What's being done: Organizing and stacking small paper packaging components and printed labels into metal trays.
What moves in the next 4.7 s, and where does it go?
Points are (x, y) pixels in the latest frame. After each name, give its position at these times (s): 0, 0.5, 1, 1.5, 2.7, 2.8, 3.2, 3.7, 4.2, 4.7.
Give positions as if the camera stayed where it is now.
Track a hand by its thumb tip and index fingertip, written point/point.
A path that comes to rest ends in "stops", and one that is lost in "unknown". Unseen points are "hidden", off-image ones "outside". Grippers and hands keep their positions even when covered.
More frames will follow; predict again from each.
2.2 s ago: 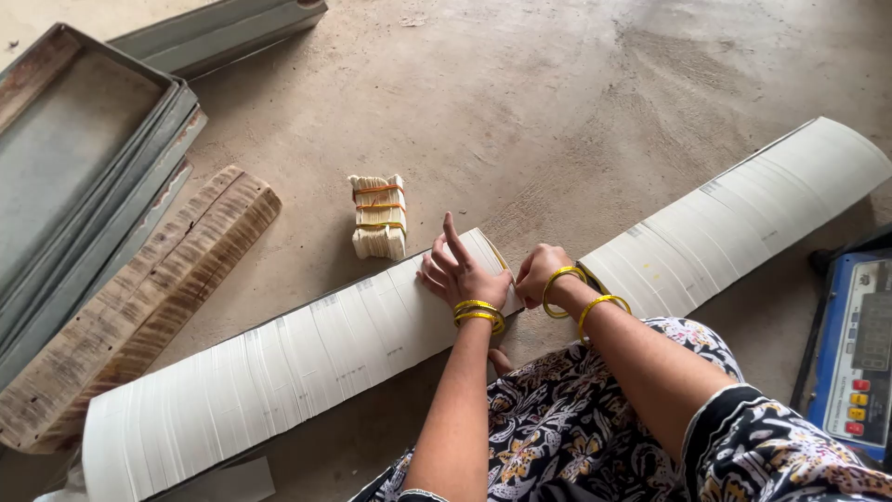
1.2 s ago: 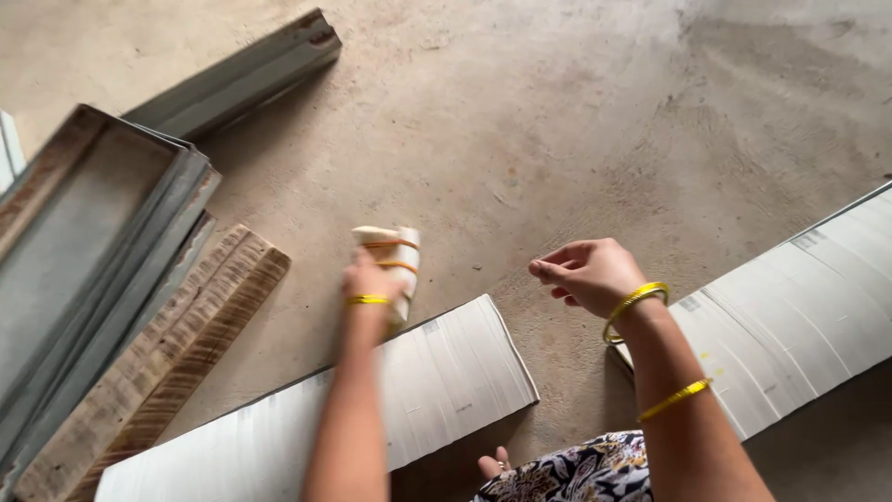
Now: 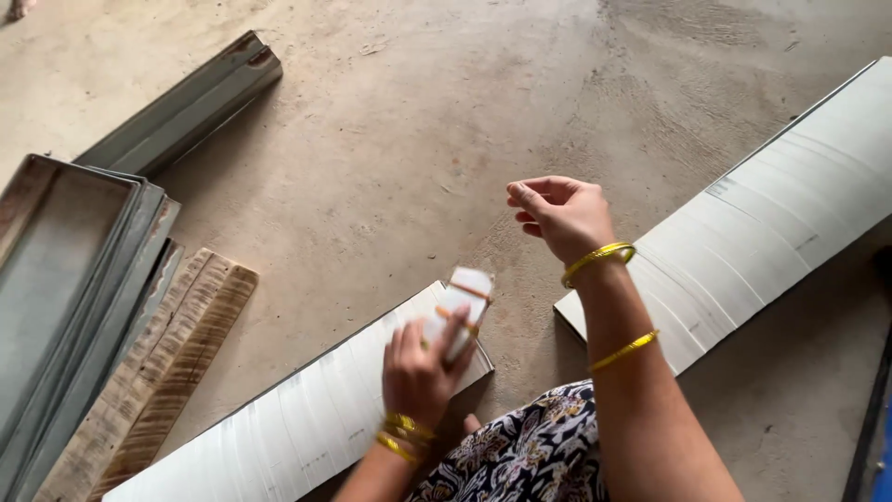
rubber-banded bundle of paper blanks: (460, 310) (449, 282) (393, 252) (443, 276) outside outside outside stops
metal tray filled with white paper blanks: (307, 423) (307, 423) (307, 423) (307, 423) (307, 423) (307, 423) (311, 419) (308, 398) (292, 375) (303, 379)
left hand: (472, 316)/(457, 284) (467, 338)/(444, 292) (420, 298)/(390, 266) (460, 306)/(443, 269) outside outside outside outside outside outside
right hand: (517, 190)/(517, 193) (533, 167)/(526, 172) (539, 162)/(530, 165) (531, 180)/(522, 182) (429, 306)/(447, 291) (436, 318)/(462, 314) (450, 322)/(471, 304) (453, 296)/(477, 295) (449, 284)/(464, 247) (461, 285)/(480, 261)

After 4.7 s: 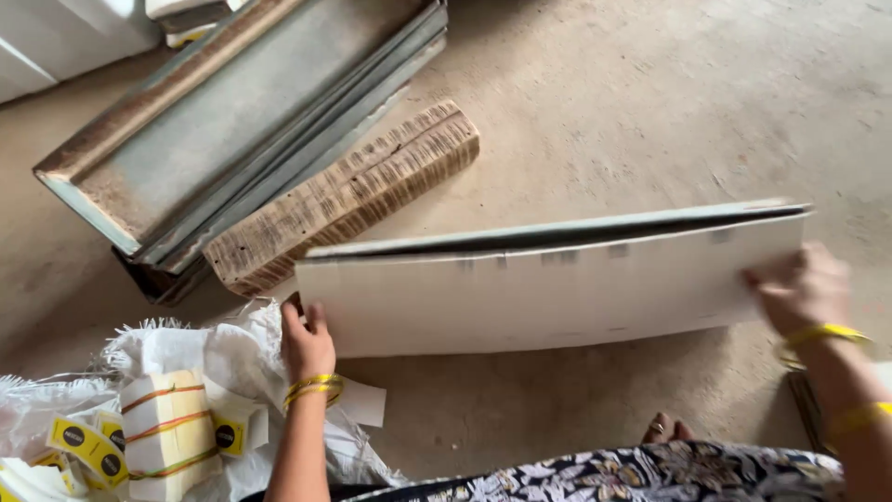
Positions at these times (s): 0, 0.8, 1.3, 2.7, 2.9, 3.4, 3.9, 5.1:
rubber-banded bundle of paper blanks: (169, 432) (169, 432) (174, 434) (149, 327) (280, 312) (370, 318) (368, 269) (555, 279)
metal tray filled with white paper blanks: (551, 283) (567, 338) stops
left hand: (317, 303)/(301, 303) (503, 293)/(480, 255) (195, 404)/(86, 417) (227, 354)/(112, 352) (328, 339)/(294, 288) (382, 321)/(361, 280) (414, 291)/(372, 244) (571, 313)/(547, 264)
right hand: (744, 278)/(780, 265) (577, 268)/(575, 247) (511, 347)/(500, 299) (511, 346)/(506, 294) (509, 344)/(505, 291) (509, 342)/(508, 290) (515, 341)/(517, 286) outside/(854, 248)

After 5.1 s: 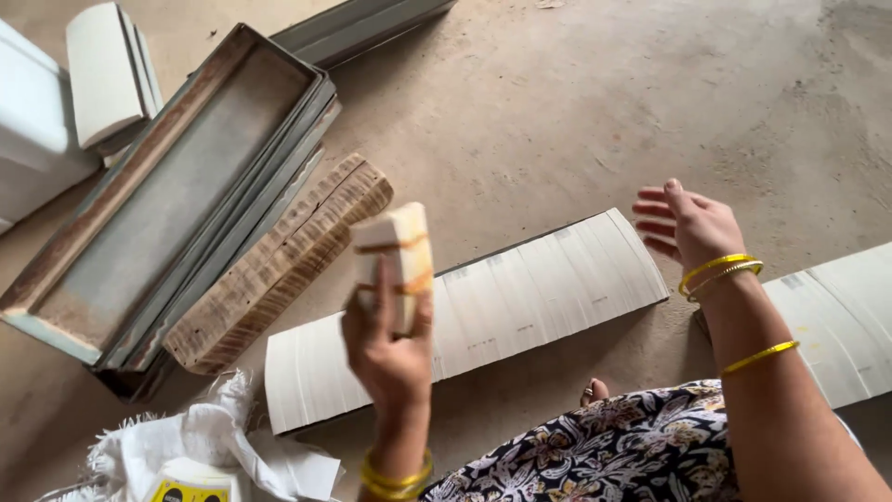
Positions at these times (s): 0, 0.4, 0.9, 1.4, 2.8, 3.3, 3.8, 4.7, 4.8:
rubber-banded bundle of paper blanks: (394, 265) (487, 298) (510, 228) (568, 219) (398, 205) stops
metal tray filled with white paper blanks: (467, 318) (467, 318) (467, 318) (467, 318) (467, 318) (455, 329) (577, 260) (798, 203) (797, 209)
metal tray of white paper blanks with yellow specks: (829, 328) (829, 328) (829, 328) (829, 328) (829, 328) (829, 328) (829, 328) (829, 328) outside
left hand: (429, 290)/(390, 257) (515, 324)/(503, 281) (557, 257)/(531, 212) (608, 258)/(597, 209) (272, 293)/(236, 291) unknown
right hand: (670, 179)/(642, 194) (708, 168)/(667, 178) (754, 160)/(705, 166) (795, 165)/(747, 164) (607, 263)/(653, 239) (622, 243)/(661, 242) (654, 196)/(698, 185) (856, 354)/outside (849, 381)/(848, 403)

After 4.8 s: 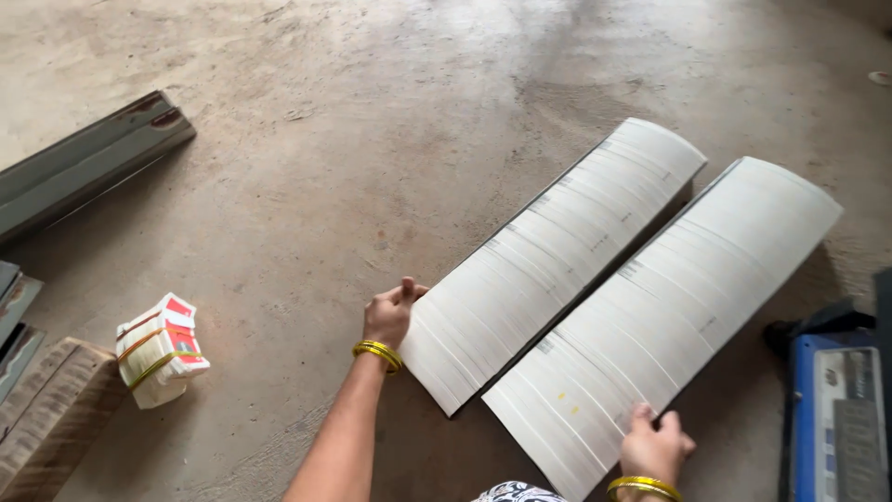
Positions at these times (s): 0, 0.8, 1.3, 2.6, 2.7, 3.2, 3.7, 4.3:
metal tray filled with white paper blanks: (551, 259) (585, 249) (588, 241) hidden hidden hidden hidden hidden
metal tray of white paper blanks with yellow specks: (672, 310) (668, 313) (695, 298) (439, 396) stops
left hand: (407, 275)/(423, 284) (462, 312)/(453, 275) (437, 333)/(454, 282) outside outside outside outside outside
right hand: (642, 401)/(652, 420) (582, 431)/(635, 400) (587, 438)/(617, 406) unknown

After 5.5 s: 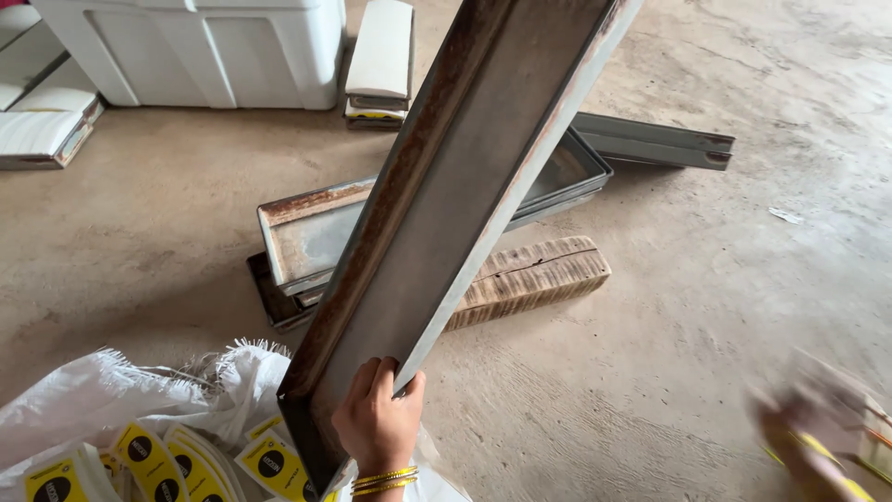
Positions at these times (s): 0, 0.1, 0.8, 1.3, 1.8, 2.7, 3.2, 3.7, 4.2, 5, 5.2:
empty rusty metal tray: (453, 209) (459, 207) (564, 275) (678, 443) (727, 471) stops
wooden block: (481, 290) (481, 290) (595, 369) (789, 455) (785, 440) stops
small stack of yellow-printed paper blanks: hidden hidden hidden outside outside outside (233, 498) outside outside outside outside
left hand: (408, 370)/(394, 373) (410, 373)/(397, 375) (467, 392)/(464, 394) outside outside outside outside outside unknown
right hand: (665, 347)/(709, 296) (644, 341)/(677, 281) (573, 387)/(593, 328) outside outside/(876, 495) outside outside outside unknown

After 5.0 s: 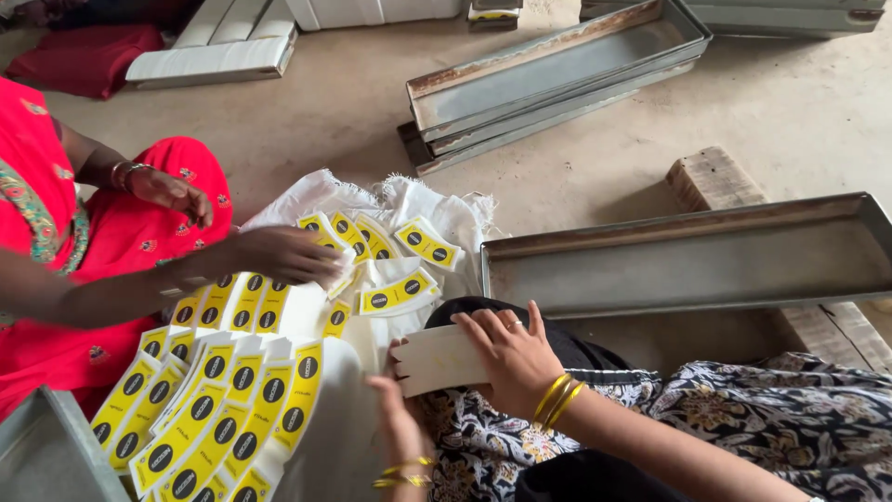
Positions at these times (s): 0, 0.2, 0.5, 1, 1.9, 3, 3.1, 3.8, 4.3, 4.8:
small stack of yellow-printed paper blanks: (449, 357) (450, 358) (459, 361) (464, 354) (456, 358) (446, 345) (431, 349) (446, 365) (442, 365) (451, 352)
left hand: (352, 390)/(375, 350) (353, 378)/(387, 338) (379, 364)/(407, 333) (485, 352)/(440, 303) (443, 410)/(428, 308) (410, 258)/(409, 254) (369, 282)/(370, 275) (355, 351)/(379, 306) (440, 341)/(428, 315) (433, 367)/(452, 312)
right hand: (476, 384)/(459, 308) (474, 381)/(459, 310) (472, 388)/(454, 314) (552, 309)/(540, 264) (461, 394)/(463, 310) (445, 374)/(460, 297) (430, 377)/(440, 307) (442, 395)/(447, 319) (450, 394)/(455, 325) (461, 390)/(471, 315)

